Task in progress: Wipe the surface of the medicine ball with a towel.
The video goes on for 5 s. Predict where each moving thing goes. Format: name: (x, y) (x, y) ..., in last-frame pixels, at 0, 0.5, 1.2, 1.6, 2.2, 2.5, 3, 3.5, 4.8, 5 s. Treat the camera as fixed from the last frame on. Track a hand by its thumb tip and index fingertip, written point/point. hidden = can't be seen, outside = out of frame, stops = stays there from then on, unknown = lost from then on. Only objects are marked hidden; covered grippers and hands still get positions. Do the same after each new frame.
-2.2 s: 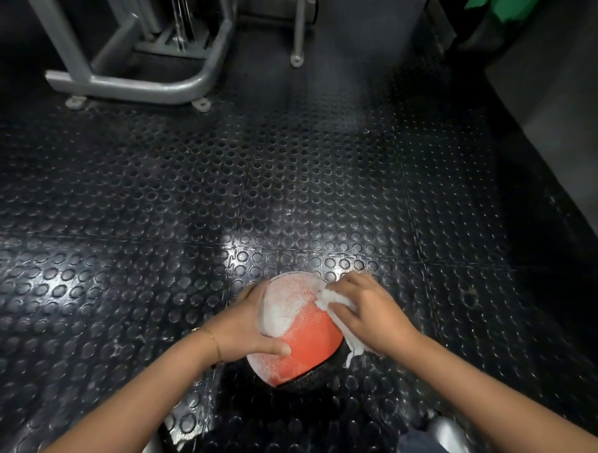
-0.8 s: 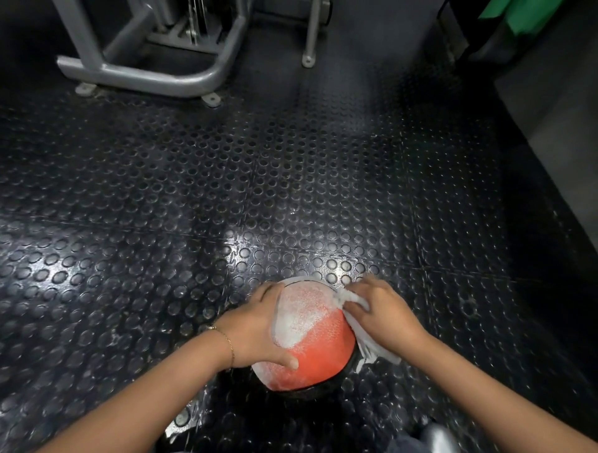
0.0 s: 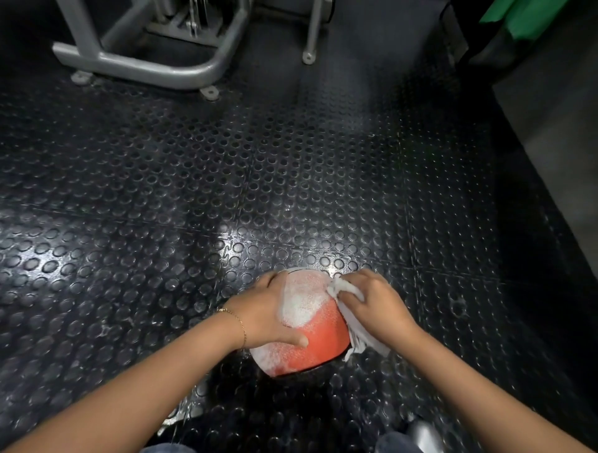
orange and black medicine ball: (302, 326) (303, 321) (304, 316) (305, 314) (305, 314) (308, 314) (309, 311) (308, 307) (318, 315) (320, 314)
small white towel: (349, 306) (339, 298) (337, 292) (340, 291) (338, 285) (337, 283) (336, 294) (331, 274) (348, 302) (350, 282)
left hand: (312, 344)/(290, 263) (318, 332)/(296, 263) (321, 320)/(296, 262) (324, 313)/(297, 263) (324, 318)/(296, 263) (291, 335)/(302, 255) (310, 329)/(305, 253) (307, 321)/(302, 253) (322, 335)/(316, 255) (326, 333)/(319, 255)
right hand: (338, 288)/(332, 283) (330, 284)/(322, 278) (329, 275)/(321, 272) (333, 273)/(325, 267) (332, 280)/(327, 266) (331, 276)/(323, 258) (329, 296)/(323, 274) (324, 270)/(318, 248) (349, 315)/(344, 294) (347, 283)/(341, 266)

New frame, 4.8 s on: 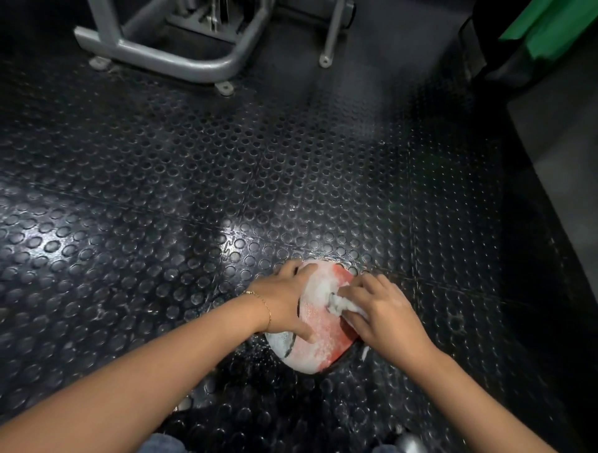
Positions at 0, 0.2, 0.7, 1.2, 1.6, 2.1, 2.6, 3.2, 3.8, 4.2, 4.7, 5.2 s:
small white towel: (345, 307) (349, 287) (339, 293) (338, 303) (341, 293) (345, 289) (342, 295) (339, 298) (330, 313) (331, 309) (340, 296) (337, 295)
left hand: (316, 338)/(317, 257) (321, 336)/(320, 258) (313, 338)/(311, 257) (307, 347)/(313, 264) (326, 328)/(314, 253) (327, 332)/(321, 256) (319, 346)/(321, 264) (318, 359)/(324, 274) (323, 338)/(319, 259) (327, 332)/(321, 256) (321, 331)/(326, 257) (307, 337)/(320, 259)
right hand: (345, 320)/(341, 298) (346, 288)/(341, 271) (336, 301)/(330, 280) (336, 313)/(330, 291) (343, 313)/(339, 287) (346, 304)/(341, 282) (340, 302)/(332, 283) (340, 314)/(333, 292) (331, 337)/(334, 310) (332, 338)/(333, 310) (339, 314)/(336, 291) (340, 313)/(335, 293)

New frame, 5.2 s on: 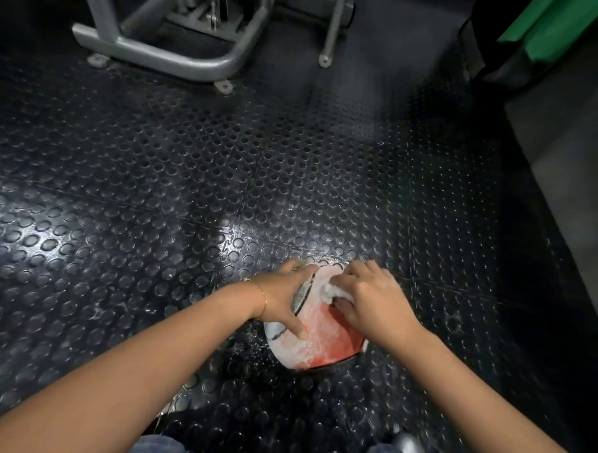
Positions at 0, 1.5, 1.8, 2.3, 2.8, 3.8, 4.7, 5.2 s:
orange and black medicine ball: (316, 319) (317, 323) (317, 323) (316, 322) (318, 322) (301, 315) (299, 308) (299, 310)
small white towel: (336, 294) (333, 290) (340, 286) (328, 298) (340, 290) (321, 303) (341, 287) (331, 290)
left hand: (306, 336)/(319, 258) (320, 340)/(293, 265) (328, 337)/(300, 264) (331, 337)/(306, 264) (333, 334)/(308, 262) (308, 334)/(301, 256) (311, 316)/(298, 255) (308, 327)/(301, 250)
right hand: (339, 312)/(334, 292) (328, 291)/(330, 278) (331, 283)/(331, 266) (322, 312)/(323, 294) (337, 292)/(336, 277) (318, 313)/(312, 288) (332, 279)/(329, 262) (327, 287)/(324, 271)

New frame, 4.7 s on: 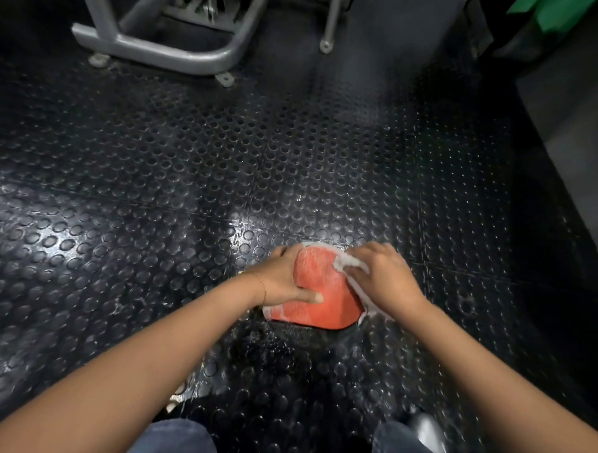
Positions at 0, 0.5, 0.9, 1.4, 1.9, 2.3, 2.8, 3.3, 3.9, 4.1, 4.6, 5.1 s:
orange and black medicine ball: (313, 296) (313, 298) (316, 299) (309, 301) (315, 312) (312, 312) (311, 312) (316, 314) (312, 315) (314, 316) (314, 317) (308, 312)
small white towel: (353, 274) (344, 277) (349, 270) (339, 286) (348, 303) (360, 294) (348, 302) (365, 300) (340, 279) (356, 293) (340, 280) (336, 277)
left hand: (325, 303)/(309, 244) (323, 314)/(312, 239) (323, 317)/(311, 242) (327, 310)/(313, 244) (327, 331)/(313, 251) (323, 333)/(311, 252) (323, 335)/(312, 253) (325, 341)/(319, 257) (315, 340)/(321, 256) (317, 344)/(327, 260) (319, 343)/(322, 259) (320, 334)/(309, 255)
right hand: (344, 266)/(341, 249) (340, 274)/(336, 259) (345, 270)/(341, 255) (339, 294)/(335, 277) (342, 303)/(341, 286) (348, 279)/(344, 267) (341, 288)/(335, 276) (353, 284)/(348, 275) (329, 273)/(324, 266) (342, 284)/(337, 274) (331, 274)/(326, 264) (327, 273)/(323, 268)

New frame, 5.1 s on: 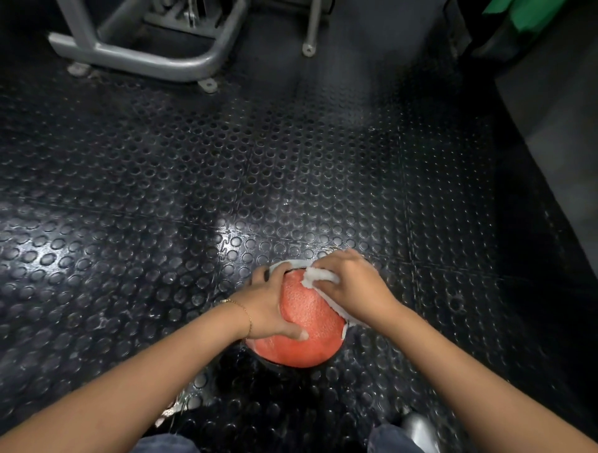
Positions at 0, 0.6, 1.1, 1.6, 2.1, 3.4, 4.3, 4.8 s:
orange and black medicine ball: (295, 318) (280, 315) (284, 316) (283, 316) (297, 309) (289, 291) (283, 289) (279, 285)
small white towel: (321, 281) (329, 301) (320, 292) (320, 299) (318, 280) (323, 266) (309, 267) (300, 267)
left hand: (307, 339)/(295, 260) (298, 332)/(290, 254) (304, 334)/(286, 258) (306, 329)/(282, 258) (301, 320)/(292, 248) (301, 301)/(311, 240) (300, 288)/(274, 234) (293, 282)/(280, 221)
right hand: (312, 277)/(308, 273) (318, 285)/(314, 272) (313, 286)/(306, 272) (312, 292)/(305, 276) (310, 276)/(305, 265) (317, 255)/(314, 238) (306, 269)/(304, 252) (301, 274)/(293, 263)

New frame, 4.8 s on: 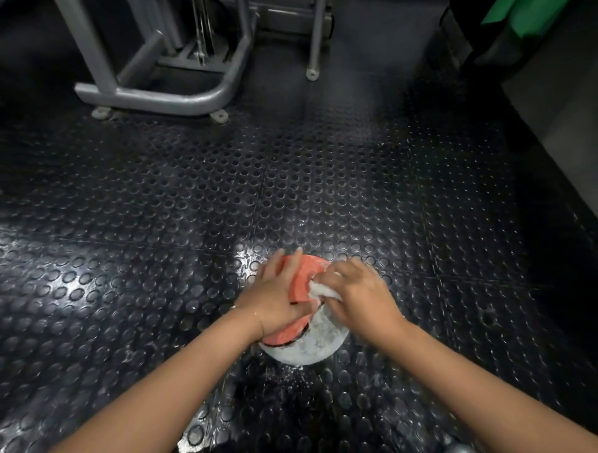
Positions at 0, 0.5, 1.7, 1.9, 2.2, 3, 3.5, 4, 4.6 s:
orange and black medicine ball: (303, 310) (298, 311) (296, 319) (290, 319) (293, 322) (290, 321) (286, 323) (288, 328) (284, 332)
small white towel: (323, 291) (324, 286) (319, 305) (309, 306) (316, 300) (305, 278) (312, 282) (305, 287) (310, 295)
left hand: (318, 307)/(300, 245) (312, 309)/(293, 252) (302, 333)/(285, 262) (302, 325)/(275, 259) (306, 335)/(280, 260) (305, 321)/(279, 259) (295, 325)/(276, 262) (292, 341)/(286, 267) (300, 334)/(279, 268)
right hand: (325, 298)/(316, 288) (327, 303)/(316, 290) (318, 332)/(308, 311) (307, 329)/(299, 309) (314, 307)/(306, 298) (298, 271)/(290, 267) (304, 276)/(294, 270) (295, 282)/(287, 278) (306, 298)/(296, 287)

